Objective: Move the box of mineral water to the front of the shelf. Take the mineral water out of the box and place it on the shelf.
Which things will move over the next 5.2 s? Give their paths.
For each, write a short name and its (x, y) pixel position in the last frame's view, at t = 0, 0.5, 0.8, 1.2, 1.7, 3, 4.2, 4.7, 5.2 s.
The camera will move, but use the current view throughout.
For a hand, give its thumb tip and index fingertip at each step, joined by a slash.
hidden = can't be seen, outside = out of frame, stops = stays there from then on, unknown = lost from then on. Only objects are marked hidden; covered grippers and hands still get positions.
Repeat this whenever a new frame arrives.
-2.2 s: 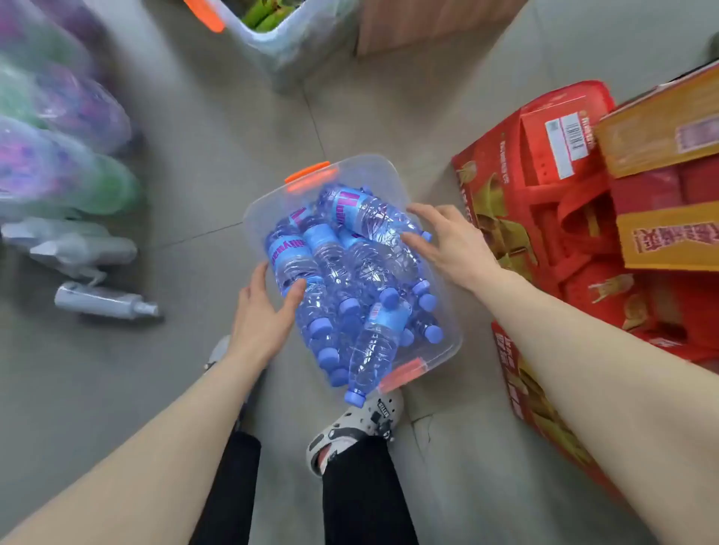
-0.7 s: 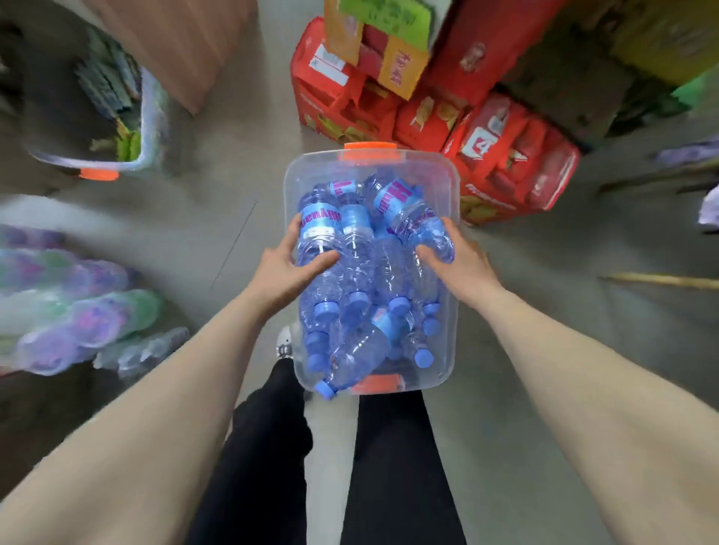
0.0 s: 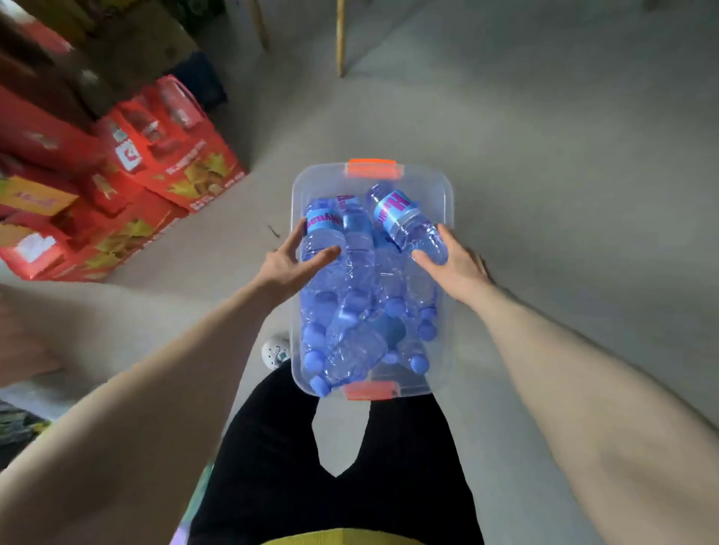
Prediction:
clear plastic box with orange latches: (372, 279) outside outside outside outside outside outside outside outside
water bottle with blue label: (407, 222) outside outside outside outside outside outside outside outside
water bottle with blue label: (322, 247) (628, 227) outside outside outside outside outside stops
water bottle with blue label: (357, 256) (668, 251) outside outside outside outside outside stops
water bottle with blue label: (390, 273) outside outside outside outside outside outside outside outside
left hand: (340, 247)/(311, 215) (707, 222)/(648, 194) outside outside outside outside outside outside outside
right hand: (414, 251)/(434, 228) outside outside outside outside outside outside outside outside

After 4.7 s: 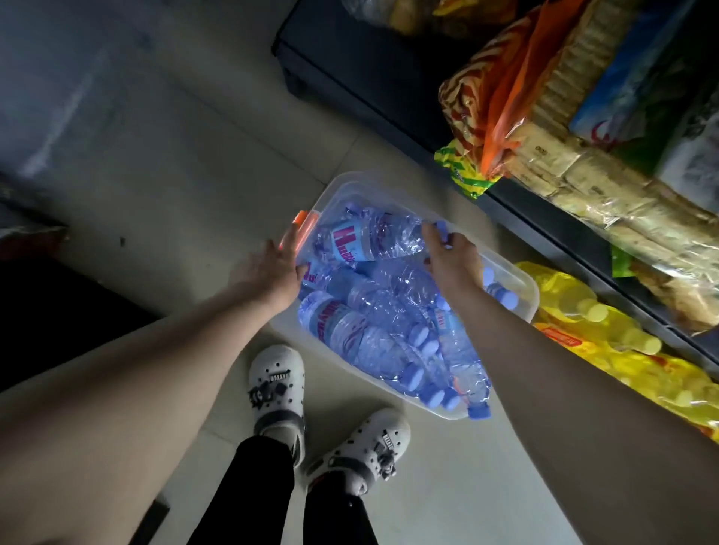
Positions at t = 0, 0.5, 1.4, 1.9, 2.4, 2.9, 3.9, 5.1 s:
clear plastic box with orange latches: (399, 298) (420, 326) stops
water bottle with blue label: (376, 238) (379, 228) (432, 203) hidden hidden hidden hidden hidden
left hand: (305, 257)/(298, 212) (300, 258)/(301, 213) (282, 297)/(299, 254) unknown
right hand: (426, 220)/(426, 247) (405, 202)/(425, 218) (415, 184)/(470, 133) unknown

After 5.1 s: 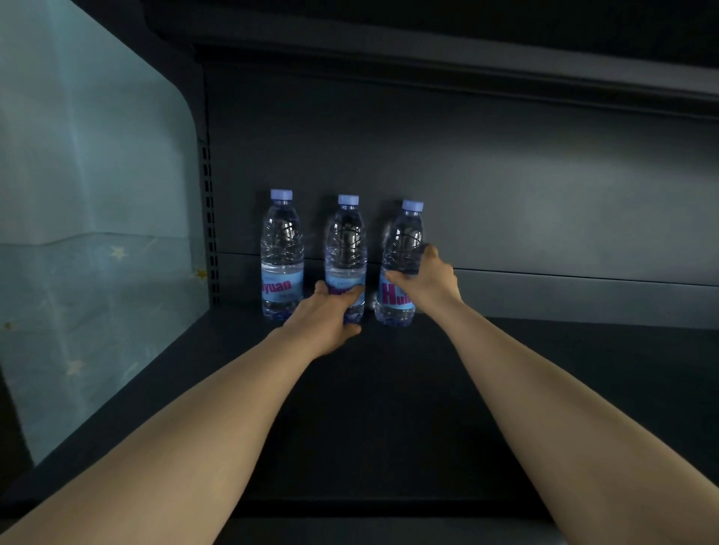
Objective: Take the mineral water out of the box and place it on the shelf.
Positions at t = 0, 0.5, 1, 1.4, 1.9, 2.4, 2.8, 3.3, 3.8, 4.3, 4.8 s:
left hand: (359, 326)/(363, 279) (355, 321)/(360, 282) (396, 342)/(378, 304) outside outside outside outside outside outside outside outside
right hand: (388, 271)/(414, 259) (392, 276)/(418, 264) (478, 325)/(491, 288) outside outside outside outside outside outside outside outside

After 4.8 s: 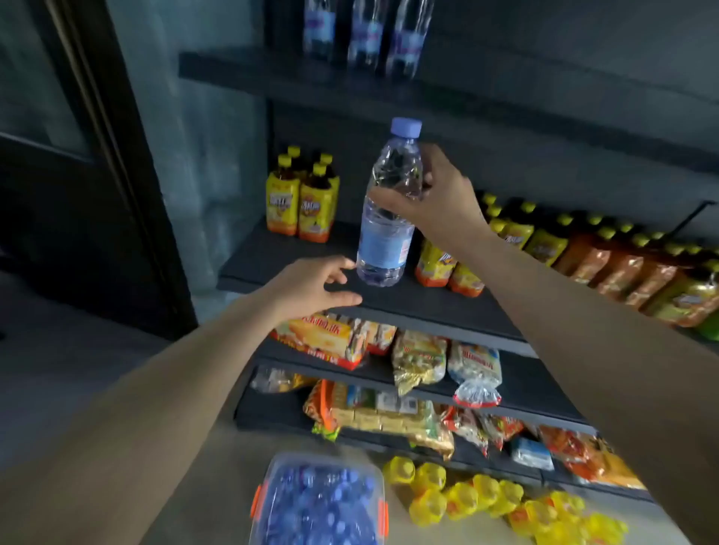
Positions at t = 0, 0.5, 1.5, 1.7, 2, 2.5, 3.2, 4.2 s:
water bottle with blue label: (391, 205) outside (469, 33) (467, 31) (468, 32) (465, 32) (476, 22) hidden
left hand: (360, 301)/(355, 267) (491, 103)/(474, 71) (439, 62)/(427, 42) (424, 64)/(420, 32) (422, 74)/(422, 34) (424, 73)/(424, 34) (428, 55)/(421, 24) (319, 278)/(315, 259)
right hand: (374, 190)/(399, 157) outside (467, 19)/(479, 7) (458, 15)/outside (457, 29)/(481, 12) (460, 32)/(478, 16) (480, 34)/(494, 12) (369, 285)/(374, 263)

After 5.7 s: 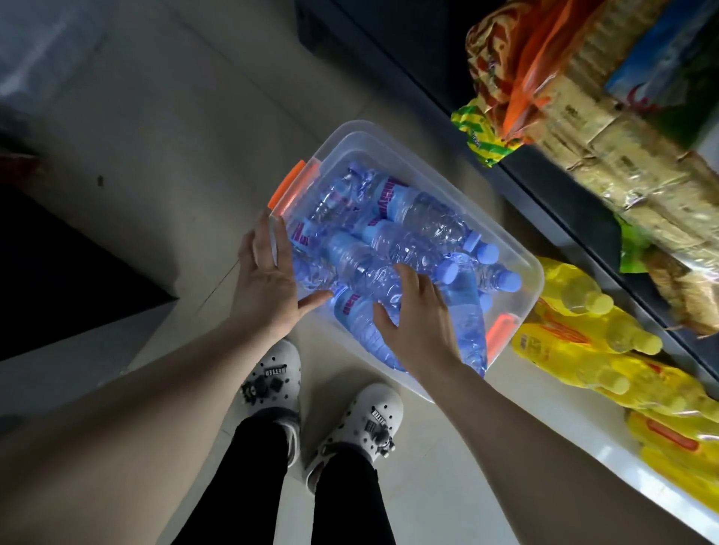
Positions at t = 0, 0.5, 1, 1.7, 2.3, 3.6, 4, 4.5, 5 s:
water bottle with blue label: (368, 273) (393, 262) hidden hidden hidden hidden hidden hidden hidden
left hand: (334, 289)/(273, 222) (294, 295)/(267, 216) unknown
right hand: (376, 306)/(396, 272) (396, 273)/(408, 236) unknown

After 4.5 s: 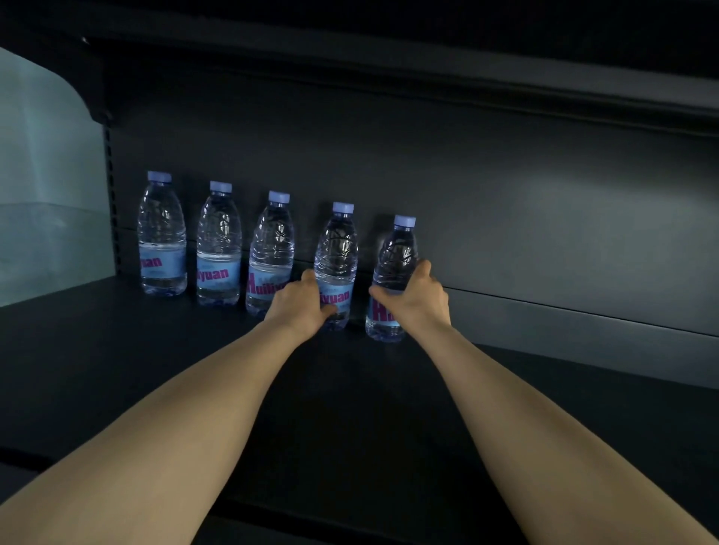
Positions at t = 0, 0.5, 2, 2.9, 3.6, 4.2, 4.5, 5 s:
water bottle with blue label: (392, 280) (367, 309) stops
water bottle with blue label: hidden hidden outside outside outside outside outside (67, 422)
left hand: (336, 307)/(318, 285) (329, 311)/(317, 278) outside outside outside outside outside outside/(64, 522)
right hand: (370, 287)/(409, 276) (386, 320)/(408, 279) outside outside outside outside outside outside/(97, 296)

